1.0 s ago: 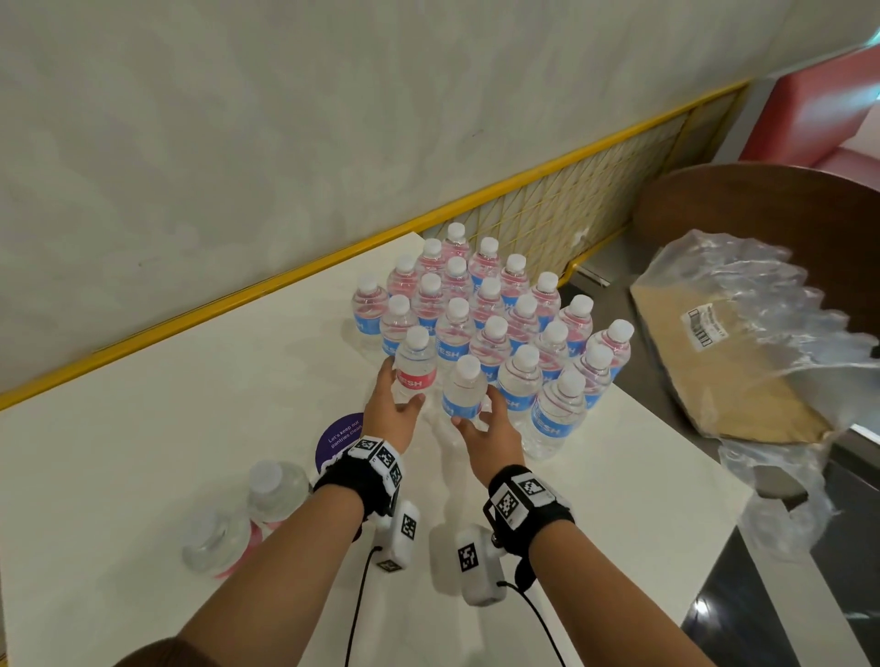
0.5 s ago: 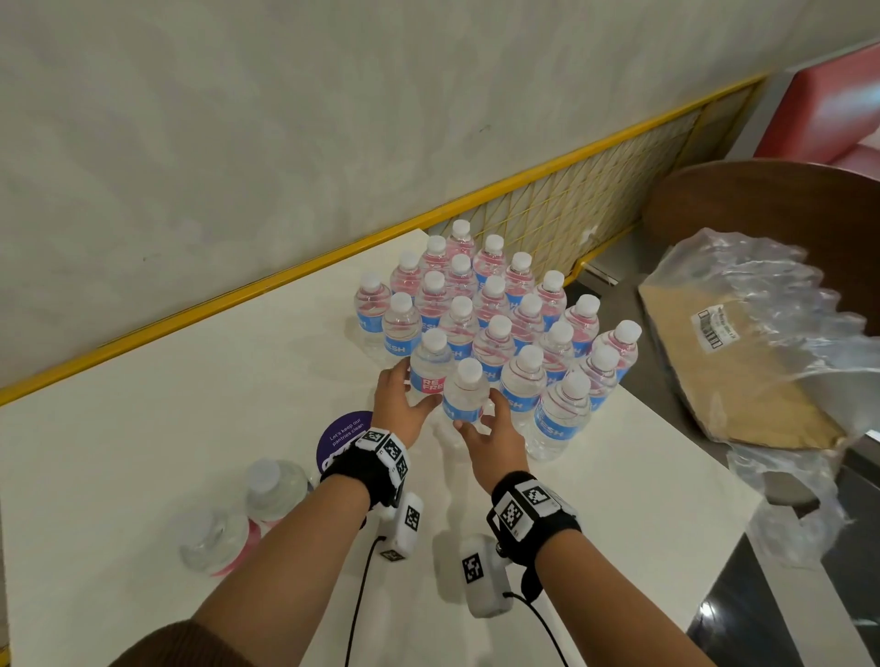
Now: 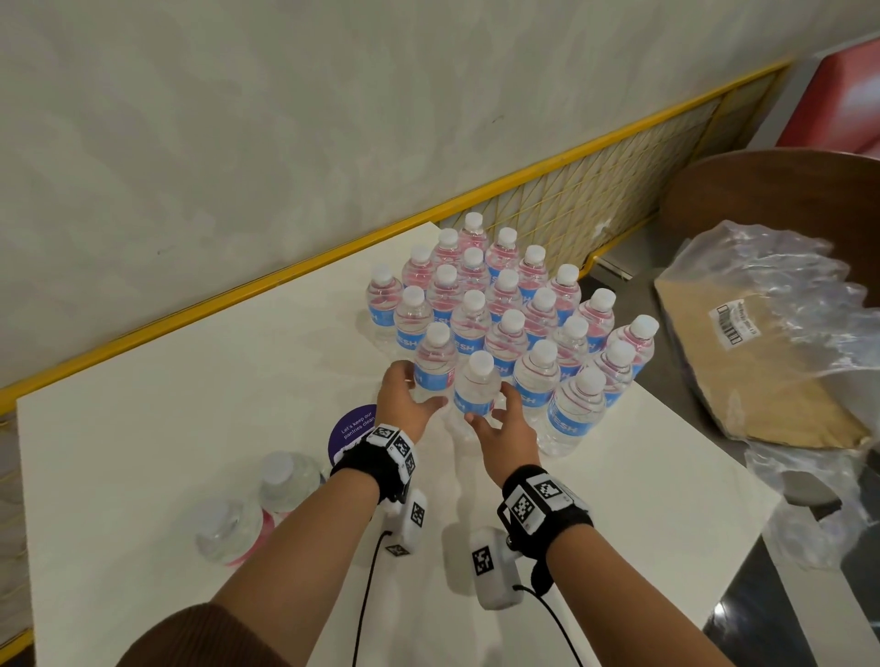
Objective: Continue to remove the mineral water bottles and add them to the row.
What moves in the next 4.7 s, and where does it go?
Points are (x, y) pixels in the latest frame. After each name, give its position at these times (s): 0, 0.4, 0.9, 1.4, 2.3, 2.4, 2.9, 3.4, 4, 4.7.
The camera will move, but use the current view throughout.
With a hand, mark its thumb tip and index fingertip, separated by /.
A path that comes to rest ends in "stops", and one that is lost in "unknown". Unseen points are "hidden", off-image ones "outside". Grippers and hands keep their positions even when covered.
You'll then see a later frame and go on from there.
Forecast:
small water bottle with blue and pink label: (231, 531) (231, 531) (231, 531) (231, 531) (231, 531) (231, 531) (231, 531) (245, 520) (400, 488) (481, 445)
small water bottle with blue and pink label: (290, 484) (290, 484) (290, 484) (290, 484) (290, 484) (290, 484) (290, 484) (288, 485) (475, 509) (541, 469)
left hand: (444, 397)/(419, 369) (446, 397)/(422, 368) (446, 392)/(424, 368) (443, 393)/(416, 361) (445, 383)/(416, 355) (444, 384)/(415, 358) (403, 409)/(395, 378) (265, 493)/(244, 453) (433, 481)/(399, 450) (506, 486)/(470, 418)
right hand: (472, 413)/(500, 380) (474, 409)/(503, 377) (475, 407)/(495, 398) (475, 410)/(496, 387) (467, 399)/(492, 386) (468, 400)/(493, 387) (412, 452)/(426, 435) (264, 513)/(286, 452) (483, 516)/(480, 465) (530, 497)/(566, 443)

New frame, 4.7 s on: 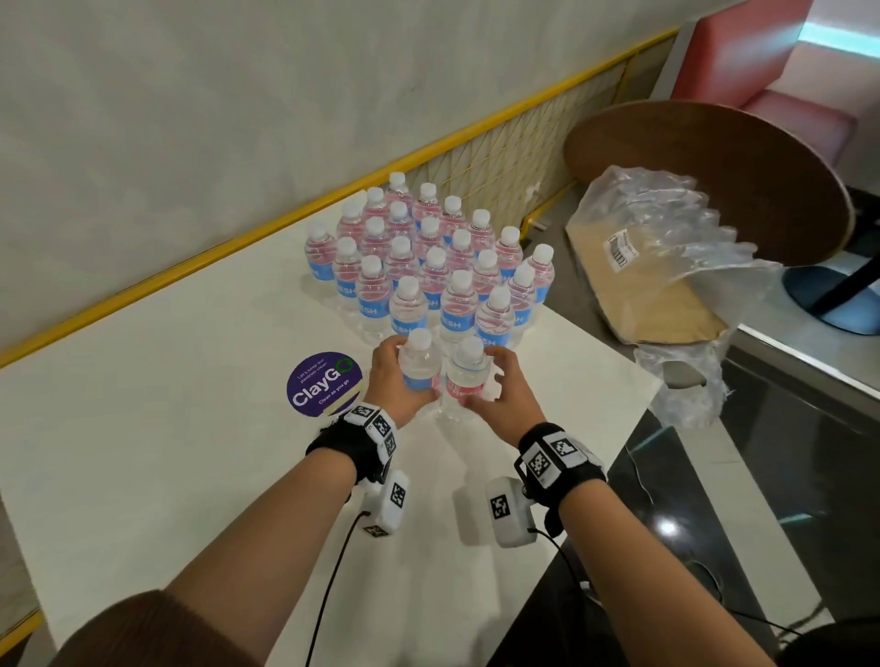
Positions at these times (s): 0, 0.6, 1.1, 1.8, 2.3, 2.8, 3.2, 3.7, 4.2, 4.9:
small water bottle with blue and pink label: (419, 366) (422, 369) (423, 367) (431, 349) (435, 341) (434, 341) (433, 340) (433, 339) (434, 334) (435, 330)
small water bottle with blue and pink label: (467, 374) (468, 363) (474, 370) (477, 364) (475, 355) (468, 361) (470, 359) (469, 357) (470, 353) (472, 348)
left hand: (441, 392)/(406, 343) (432, 405)/(410, 367) (436, 400)/(410, 365) (439, 379)/(416, 369) (441, 370)/(416, 358) (438, 370)/(413, 352) (438, 376)/(420, 354) (441, 379)/(430, 363) (438, 366)/(387, 317) (443, 341)/(405, 275)
right hand: (458, 394)/(485, 350) (446, 388)/(481, 343) (473, 403)/(501, 370) (467, 390)/(487, 365) (475, 385)/(494, 363) (454, 385)/(483, 359) (453, 380)/(482, 357) (451, 378)/(480, 355) (449, 377)/(495, 319) (461, 370)/(495, 305)

